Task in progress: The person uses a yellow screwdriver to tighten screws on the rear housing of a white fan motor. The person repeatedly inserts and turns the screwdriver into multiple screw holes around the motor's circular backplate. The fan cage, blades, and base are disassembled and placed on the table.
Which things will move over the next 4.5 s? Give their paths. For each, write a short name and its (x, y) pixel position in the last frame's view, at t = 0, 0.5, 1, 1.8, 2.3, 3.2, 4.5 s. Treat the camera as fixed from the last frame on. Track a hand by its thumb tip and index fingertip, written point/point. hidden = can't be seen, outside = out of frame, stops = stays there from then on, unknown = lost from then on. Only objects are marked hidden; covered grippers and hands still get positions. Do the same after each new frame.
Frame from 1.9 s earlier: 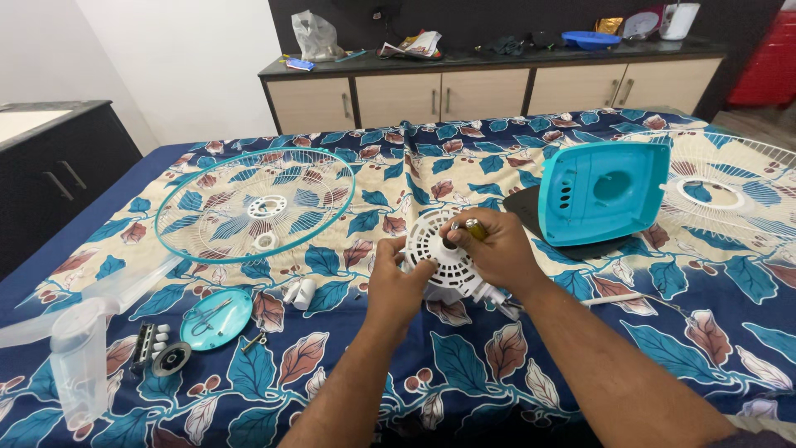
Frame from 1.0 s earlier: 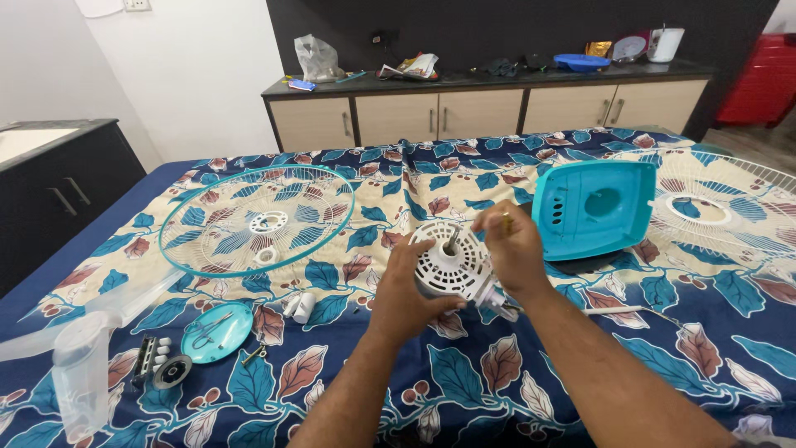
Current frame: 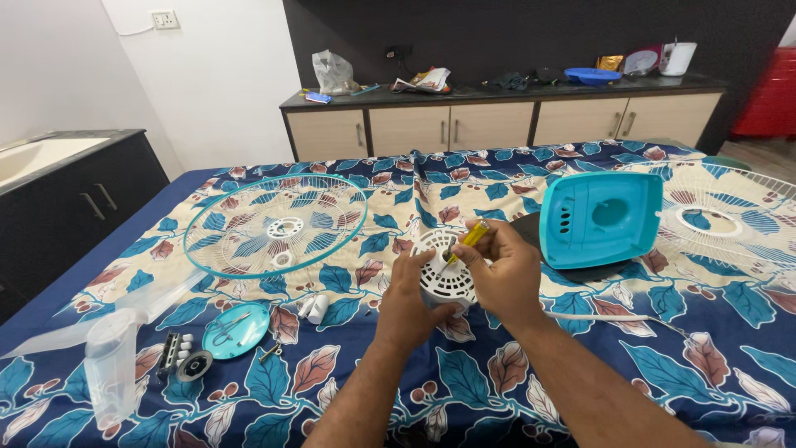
yellow screwdriver: (468, 241) (463, 244) (457, 243) (447, 246) (440, 243) (433, 240) (432, 244)
right hand: (454, 247)/(469, 228) (446, 252)/(468, 220) (447, 250)/(459, 219) (444, 239)/(446, 220) (444, 246)/(440, 222) (431, 241)/(424, 212) (427, 240)/(430, 221)

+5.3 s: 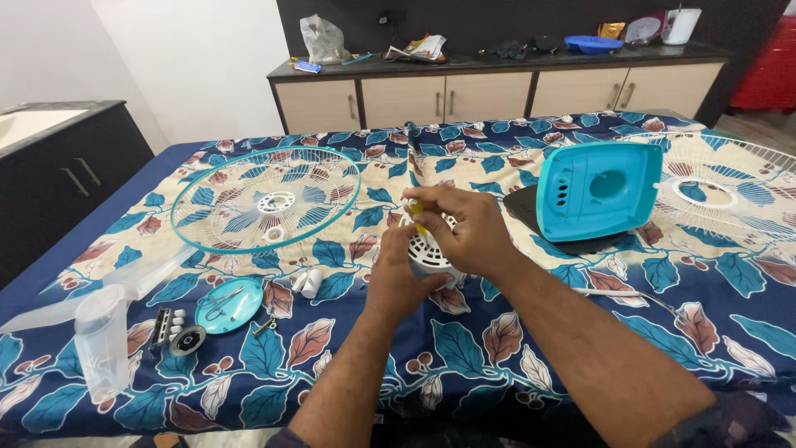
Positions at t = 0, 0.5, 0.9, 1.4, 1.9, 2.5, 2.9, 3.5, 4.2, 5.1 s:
yellow screwdriver: (419, 218) (434, 215) (428, 219) (432, 213) (434, 206) (443, 212) (437, 214) (445, 214) (503, 276) (495, 284)
white fan motor: (430, 244) (438, 245) (434, 246) (435, 245) (437, 244) (438, 247) (438, 247) (435, 243) (439, 250) (435, 263)
left hand: (448, 282)/(418, 231) (450, 282)/(420, 228) (450, 282)/(420, 229) (448, 281)/(420, 229) (450, 282)/(420, 228) (448, 284)/(420, 230) (450, 284)/(422, 230) (448, 283)/(420, 230) (453, 289)/(413, 234) (435, 293)/(389, 253)
right hand: (417, 215)/(408, 189) (433, 209)/(424, 186) (427, 215)/(418, 192) (432, 203)/(423, 180) (436, 202)/(430, 173) (429, 203)/(441, 189) (437, 203)/(433, 185) (432, 216)/(447, 194) (484, 294)/(486, 250) (466, 307)/(474, 264)

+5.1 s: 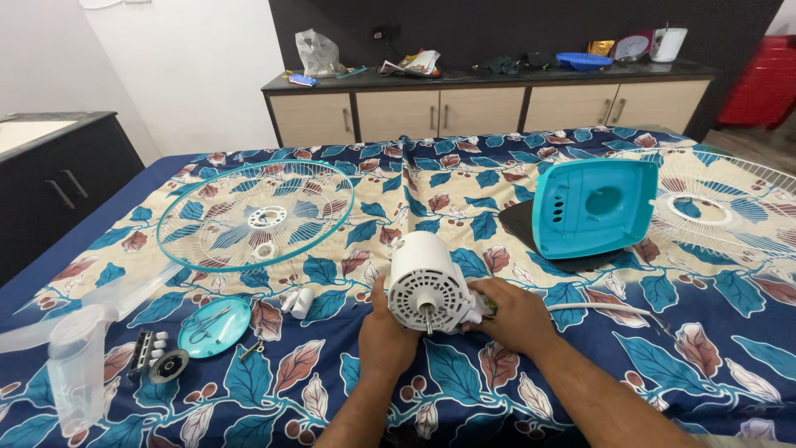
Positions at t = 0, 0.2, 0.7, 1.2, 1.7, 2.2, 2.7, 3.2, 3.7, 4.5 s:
left hand: (426, 314)/(380, 273) (428, 324)/(383, 268) (424, 320)/(384, 282) (424, 324)/(385, 278) (415, 315)/(388, 285) (412, 309)/(385, 304) (403, 314)/(387, 306) (328, 316)/(322, 309) (357, 303)/(350, 303) (385, 300)/(385, 298)
right hand: (459, 329)/(466, 284) (464, 323)/(469, 280) (484, 307)/(477, 280) (485, 304)/(482, 286) (485, 304)/(482, 292) (488, 297)/(487, 286) (488, 299)/(488, 289) (487, 296)/(487, 288) (487, 298)/(486, 291) (484, 295)/(487, 278)

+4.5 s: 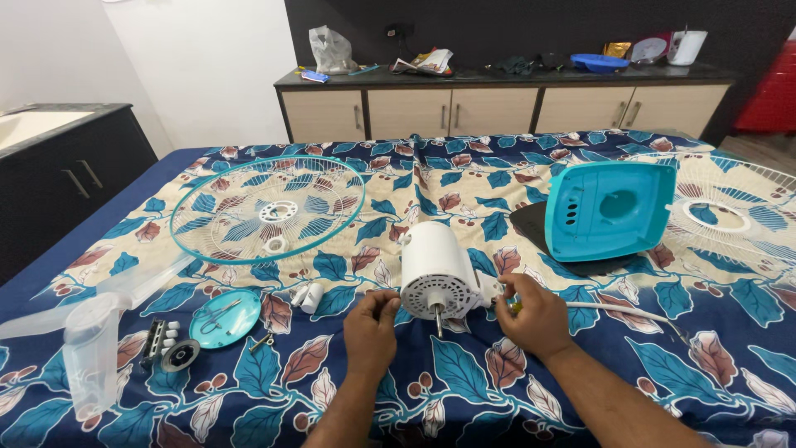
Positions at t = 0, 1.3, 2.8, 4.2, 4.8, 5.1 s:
yellow screwdriver: (512, 305) (472, 296) (468, 300) (495, 250) (522, 263) (545, 238)
white fan motor: (437, 271) (449, 259) (449, 260) (463, 249) (470, 260) (469, 261)
left hand: (397, 300)/(397, 298) (433, 294)/(426, 288) (442, 279)/(426, 275) (461, 266)/(440, 217) (478, 305)/(435, 221) (472, 304)/(437, 221)
right hand: (497, 299)/(500, 281) (455, 292)/(471, 285) (450, 297)/(467, 290) (470, 244)/(485, 247) (514, 266)/(506, 237) (549, 229)/(552, 223)

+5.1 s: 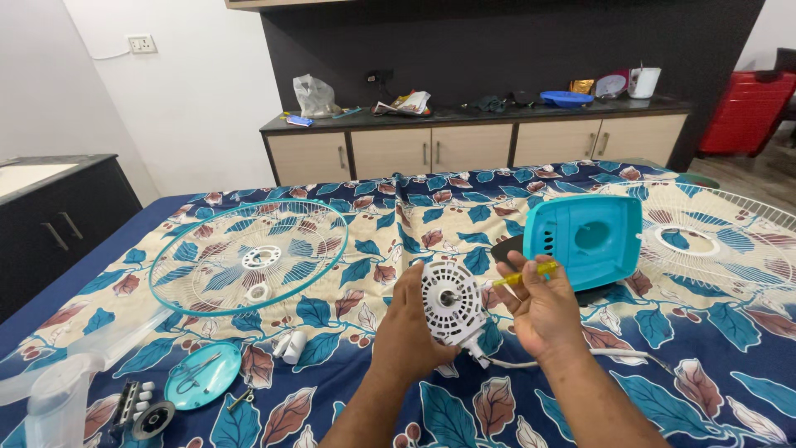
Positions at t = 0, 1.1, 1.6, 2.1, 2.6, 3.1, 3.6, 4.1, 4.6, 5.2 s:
yellow screwdriver: (525, 274) (464, 270) (449, 269) (448, 266) (445, 269) (449, 264) (447, 267) (447, 269) (444, 278) (446, 268)
right hand: (528, 265)/(531, 259) (459, 268)/(470, 246) (443, 273)/(451, 251) (445, 271)/(451, 246) (451, 264)/(457, 246) (452, 265)/(452, 243) (450, 267)/(452, 247) (446, 272)/(445, 250) (447, 272)/(452, 258) (453, 266)/(451, 250)

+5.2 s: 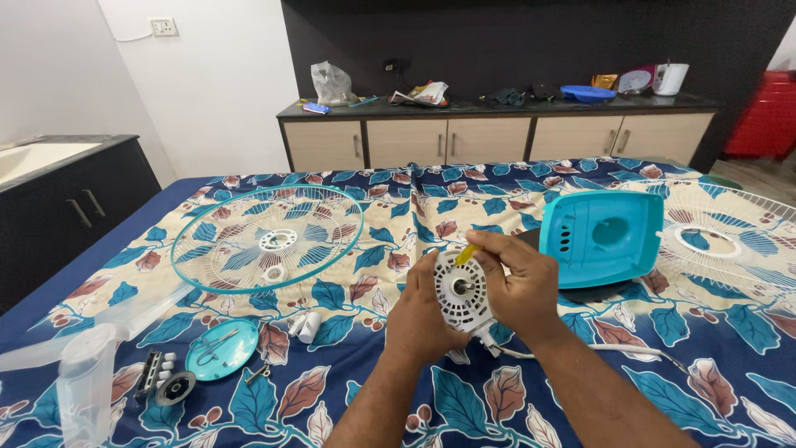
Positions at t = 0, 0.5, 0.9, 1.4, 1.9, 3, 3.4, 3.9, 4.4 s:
yellow screwdriver: (466, 254) (479, 257) (473, 264) (466, 258) (463, 257) (482, 262) (458, 259) (456, 258) (465, 261)
right hand: (474, 252)/(473, 236) (465, 256)/(488, 247) (465, 261)/(476, 248) (459, 262)/(467, 241) (464, 259)/(469, 237) (462, 258)/(481, 242) (456, 260)/(462, 245) (450, 267)/(463, 242) (452, 266)/(469, 253)

